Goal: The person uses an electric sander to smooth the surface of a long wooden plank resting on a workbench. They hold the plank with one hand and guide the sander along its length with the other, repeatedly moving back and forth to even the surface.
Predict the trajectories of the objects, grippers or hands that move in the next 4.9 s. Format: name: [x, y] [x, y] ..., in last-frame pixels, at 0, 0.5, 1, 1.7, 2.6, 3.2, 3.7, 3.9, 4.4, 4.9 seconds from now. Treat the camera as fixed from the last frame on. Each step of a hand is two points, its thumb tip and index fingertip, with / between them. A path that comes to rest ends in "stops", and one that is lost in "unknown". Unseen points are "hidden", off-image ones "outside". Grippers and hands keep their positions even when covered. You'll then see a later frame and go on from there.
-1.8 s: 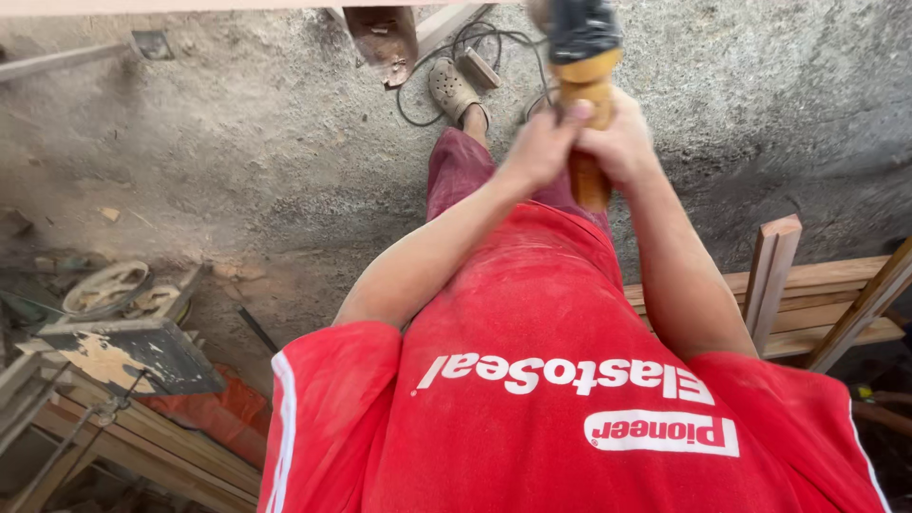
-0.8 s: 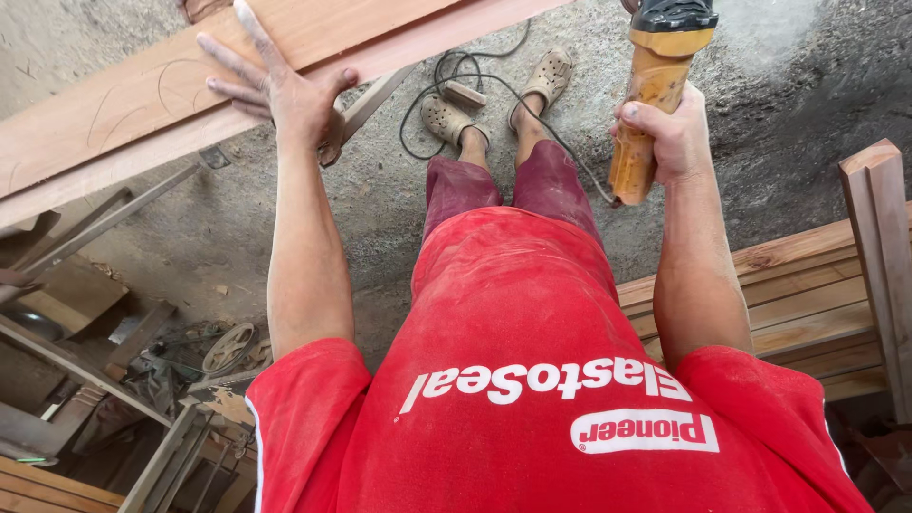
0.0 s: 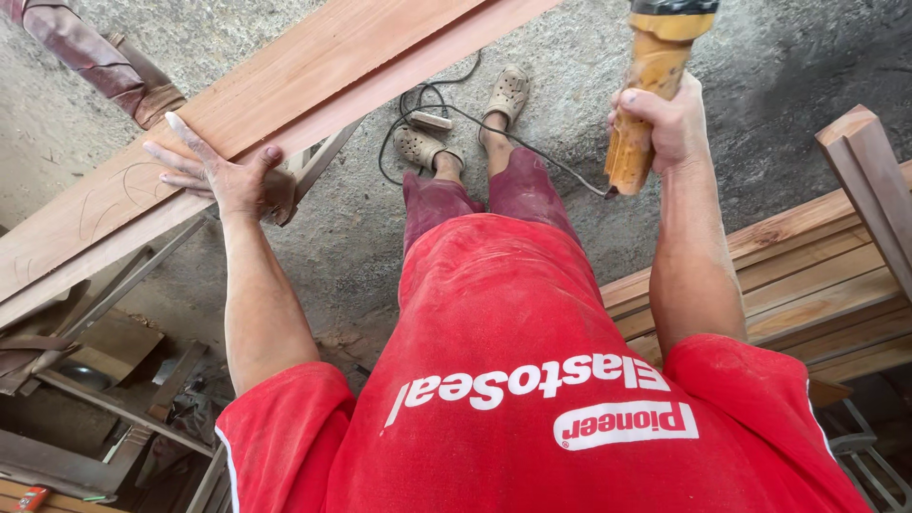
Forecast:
yellow and black electric sander: [658, 60] [611, 72] [656, 43] [678, 45] [562, 119] [292, 226] [341, 207] [293, 237] [281, 232] [424, 158]
right hand: [620, 100]/[624, 79] [600, 123]/[601, 90] [643, 94]/[642, 59] [665, 96]/[662, 62] [559, 168]/[555, 139] [298, 274]/[296, 241] [332, 255]/[332, 227] [299, 280]/[297, 246] [285, 281]/[281, 243] [411, 208]/[411, 175]

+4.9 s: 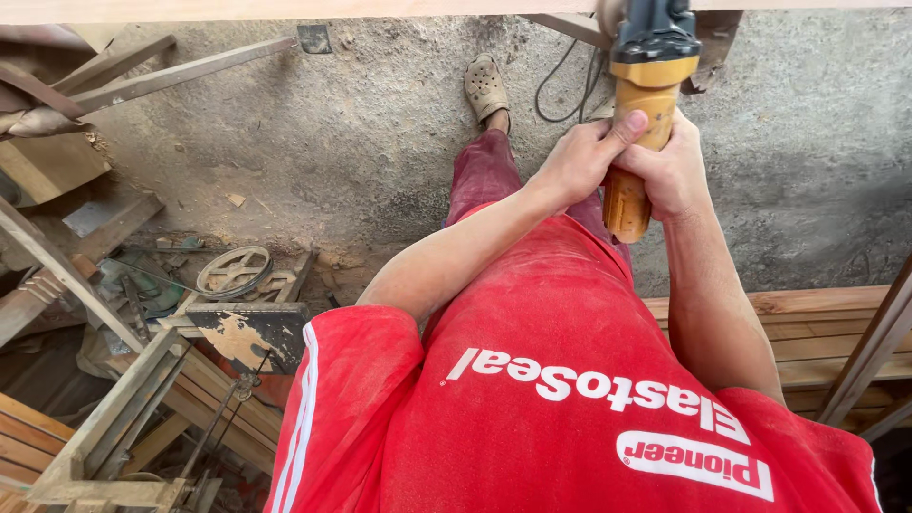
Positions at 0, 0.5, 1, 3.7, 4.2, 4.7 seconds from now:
yellow and black electric sander: [647, 97] [556, 89] [713, 92] [680, 103] [852, 91] [634, 101]
left hand: [631, 118]/[625, 140] [548, 114]/[566, 124] [707, 109]/[685, 136] outside unknown
right hand: [610, 144]/[622, 109] [545, 142]/[556, 99] [689, 133]/[698, 102] [659, 152]/[668, 120] [809, 115]/[807, 97] [602, 156]/[609, 127]

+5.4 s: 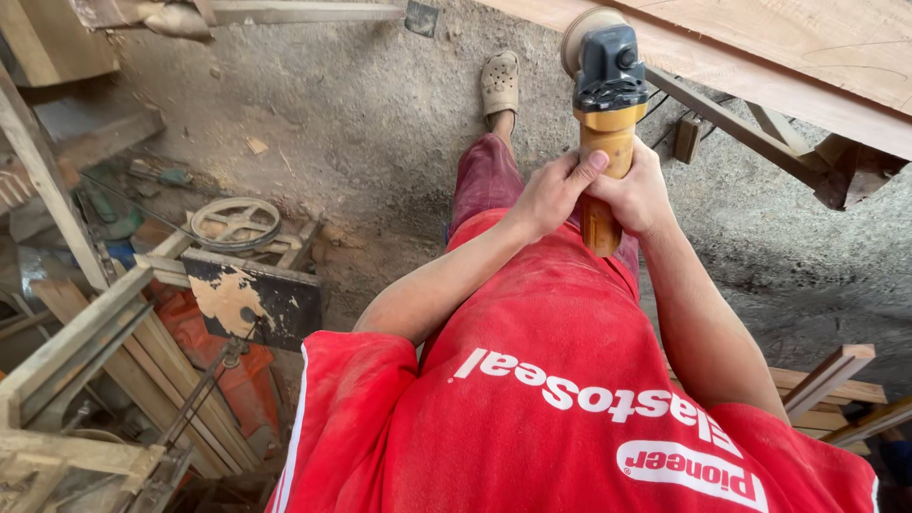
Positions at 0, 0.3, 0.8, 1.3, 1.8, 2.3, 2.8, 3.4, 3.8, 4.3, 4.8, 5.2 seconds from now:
yellow and black electric sander: [607, 128] [578, 111] [728, 168] [716, 170] [790, 199] [828, 217] [795, 193] [800, 205] [775, 197] [816, 214] [827, 221] [817, 224]
left hand: [593, 152]/[600, 153] [573, 139]/[590, 134] [720, 190]/[701, 201] [703, 187]/[679, 206] [778, 210]/[744, 219] [816, 226]/[766, 228] [786, 206]/[750, 214] [790, 220]/[747, 223] [768, 208]/[737, 218] [809, 223]/[754, 228] [818, 231]/[765, 241] [819, 235]/[757, 240]
right hand: [578, 167]/[588, 137] [562, 163]/[574, 128] [704, 208]/[711, 182] [701, 210]/[711, 173] [776, 231]/[779, 205] [806, 243]/[815, 217] [790, 228]/[794, 199] [788, 232]/[790, 209] [771, 226]/[774, 204] [805, 233]/[807, 211] [823, 247]/[827, 223] [803, 246]/[809, 222]

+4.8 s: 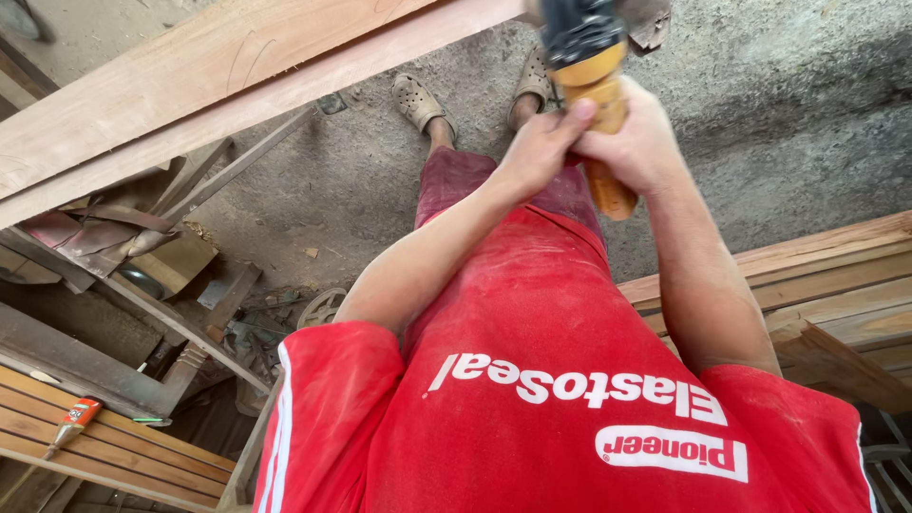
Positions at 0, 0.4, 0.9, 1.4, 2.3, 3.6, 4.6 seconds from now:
yellow and black electric sander: [591, 88] [585, 98] [634, 82] [541, 99] [558, 89] [698, 49] [804, 26]
left hand: [582, 109]/[594, 133] [576, 117]/[578, 141] [340, 55]/[276, 14] [371, 58]/outside [367, 64]/outside [361, 69]/outside [350, 62]/outside
right hand: [572, 135]/[580, 96] [564, 142]/[574, 103] [604, 124]/[619, 87] [539, 150]/[551, 111] [555, 143]/[566, 102] [673, 107]/[681, 62] [765, 73]/[775, 33]

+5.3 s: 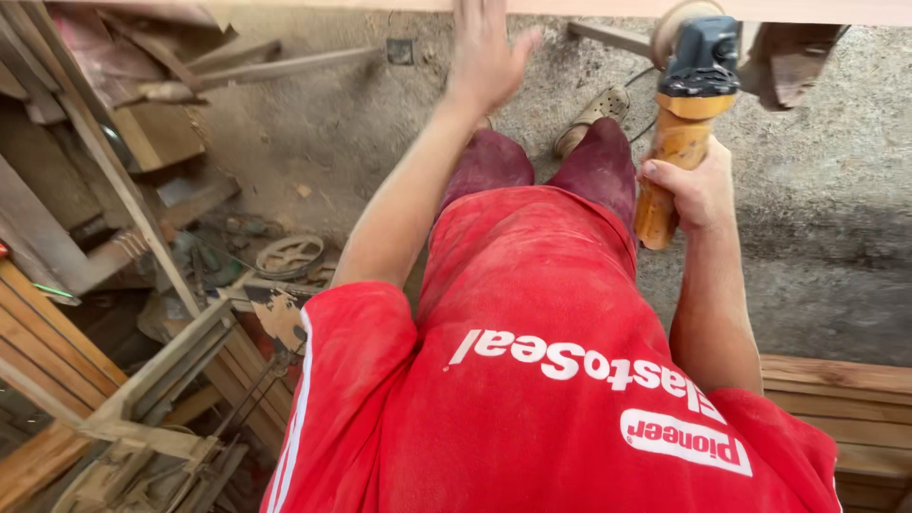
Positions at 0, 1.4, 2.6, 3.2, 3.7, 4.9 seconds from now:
yellow and black electric sander: [690, 120] [316, 100] [564, 115] [511, 101] [684, 121] [727, 121]
left hand: [526, 65]/[490, 10] [301, 118]/[362, 124] [549, 134]/[571, 148] [503, 120]/[532, 130] [678, 133]/[661, 154] [726, 134]/[690, 158]
right hand: [647, 170]/[655, 148] [311, 143]/[327, 110] [536, 155]/[551, 122] [498, 146]/[516, 112] [656, 152]/[667, 126] [695, 152]/[704, 130]

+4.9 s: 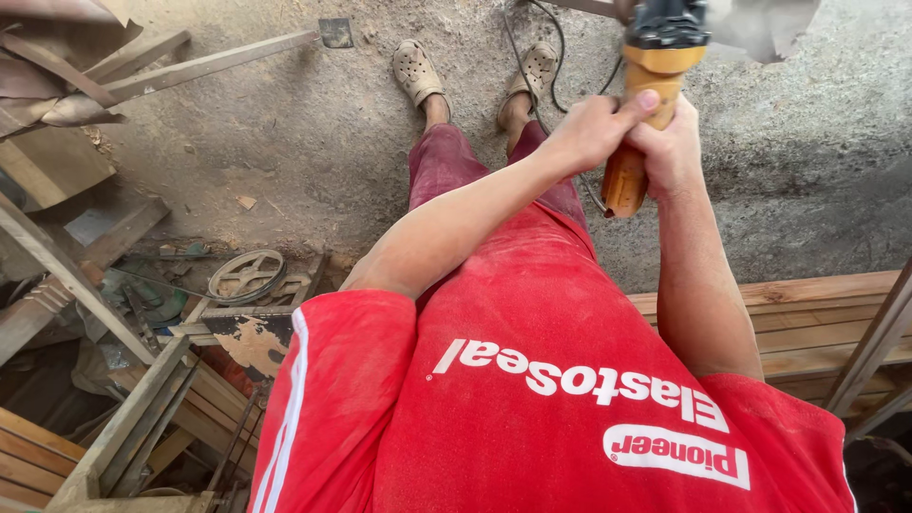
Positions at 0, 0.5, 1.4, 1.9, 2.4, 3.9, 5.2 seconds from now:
yellow and black electric sander: [653, 83] [464, 73] [469, 69] [673, 69] [415, 66] [714, 112] [764, 115]
left hand: [653, 97]/[623, 124] [461, 94]/[496, 101] [459, 87]/[490, 99] [666, 88]/[631, 119] [403, 88]/[448, 97] outside outside
right hand: [623, 120]/[631, 94] [459, 125]/[473, 85] [456, 121]/[469, 82] [638, 110]/[645, 84] [402, 115]/[406, 78] [683, 151]/[688, 120] [733, 152]/[741, 120]

